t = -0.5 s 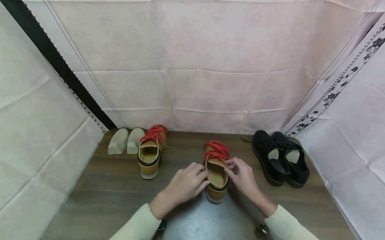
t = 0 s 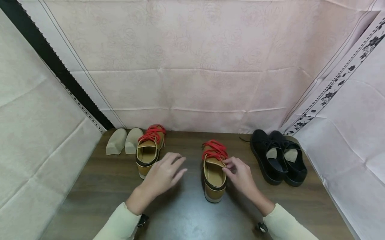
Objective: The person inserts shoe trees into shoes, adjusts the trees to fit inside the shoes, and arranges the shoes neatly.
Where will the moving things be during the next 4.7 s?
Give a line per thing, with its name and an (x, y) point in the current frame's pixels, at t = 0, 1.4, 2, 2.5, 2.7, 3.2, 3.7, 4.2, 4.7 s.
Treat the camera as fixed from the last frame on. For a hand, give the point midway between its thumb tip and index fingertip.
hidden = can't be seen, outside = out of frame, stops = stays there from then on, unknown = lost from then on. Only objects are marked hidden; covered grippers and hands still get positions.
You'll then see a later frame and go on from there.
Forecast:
left hand: (184, 164) (133, 140) (130, 139) (130, 141) (130, 142) (131, 143) (131, 143) (130, 143) (127, 142)

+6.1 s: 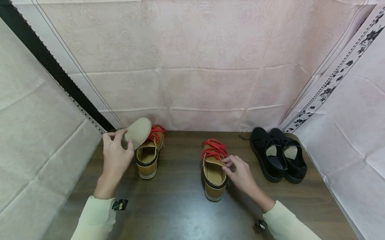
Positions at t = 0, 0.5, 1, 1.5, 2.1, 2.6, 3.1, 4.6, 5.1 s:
beige shoe tree: (137, 133) (148, 137) (160, 144) (171, 151) (183, 161) (192, 169) (199, 173) (213, 173) (216, 174)
left hand: (127, 135) (138, 139) (151, 144) (162, 151) (174, 159) (185, 165) (193, 169) (211, 167) (214, 169)

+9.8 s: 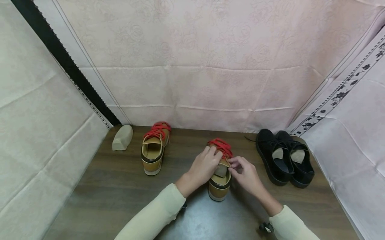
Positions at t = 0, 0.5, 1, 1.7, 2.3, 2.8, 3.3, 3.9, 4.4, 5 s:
tan shoe with red laces: (220, 169) (220, 169) (220, 169) (219, 169) (219, 169) (220, 169) (221, 169) (228, 167) (237, 166) (246, 163)
beige shoe tree: (221, 171) (221, 170) (219, 169) (219, 169) (219, 169) (220, 169) (221, 168) (228, 166) (237, 165) (246, 162)
left hand: (218, 161) (218, 159) (217, 160) (212, 158) (198, 159) (189, 166) (188, 171) unknown
right hand: (227, 165) (227, 166) (227, 166) (223, 174) (214, 186) (213, 188) (219, 186) (227, 184) (236, 182) (245, 179)

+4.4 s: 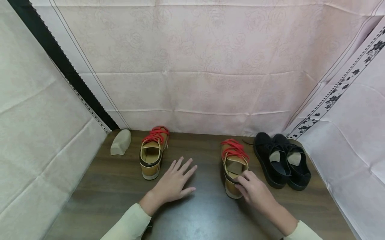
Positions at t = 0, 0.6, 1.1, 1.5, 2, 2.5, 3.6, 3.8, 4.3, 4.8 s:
tan shoe with red laces: (235, 168) (243, 166) (249, 163) (250, 161) (251, 159) stops
beige shoe tree: (235, 167) (243, 165) (250, 161) (251, 160) stops
left hand: (195, 177) (198, 177) (205, 175) (208, 173) (208, 170) (201, 166) (174, 161) (170, 161) (161, 162) (153, 164)
right hand: (234, 185) (243, 181) (251, 178) (255, 175) (257, 173) (258, 172) (236, 169) (231, 168) (221, 168) (213, 167)

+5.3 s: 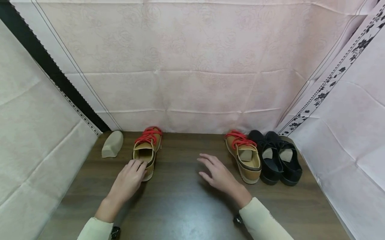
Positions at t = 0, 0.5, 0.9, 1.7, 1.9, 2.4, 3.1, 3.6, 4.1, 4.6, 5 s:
tan shoe with red laces: (146, 153) (146, 153) (147, 153) (153, 155) (154, 156) (162, 158) (175, 162) (185, 166) (193, 168) (198, 171) (200, 171)
left hand: (144, 167) (143, 166) (142, 167) (149, 169) (152, 170) (161, 172) (179, 177) (190, 182) (199, 188) (205, 192) (206, 192)
right hand: (197, 166) (192, 166) (190, 165) (190, 163) (191, 163) (192, 163) (194, 162) (197, 162) (203, 164) (205, 166) (206, 167)

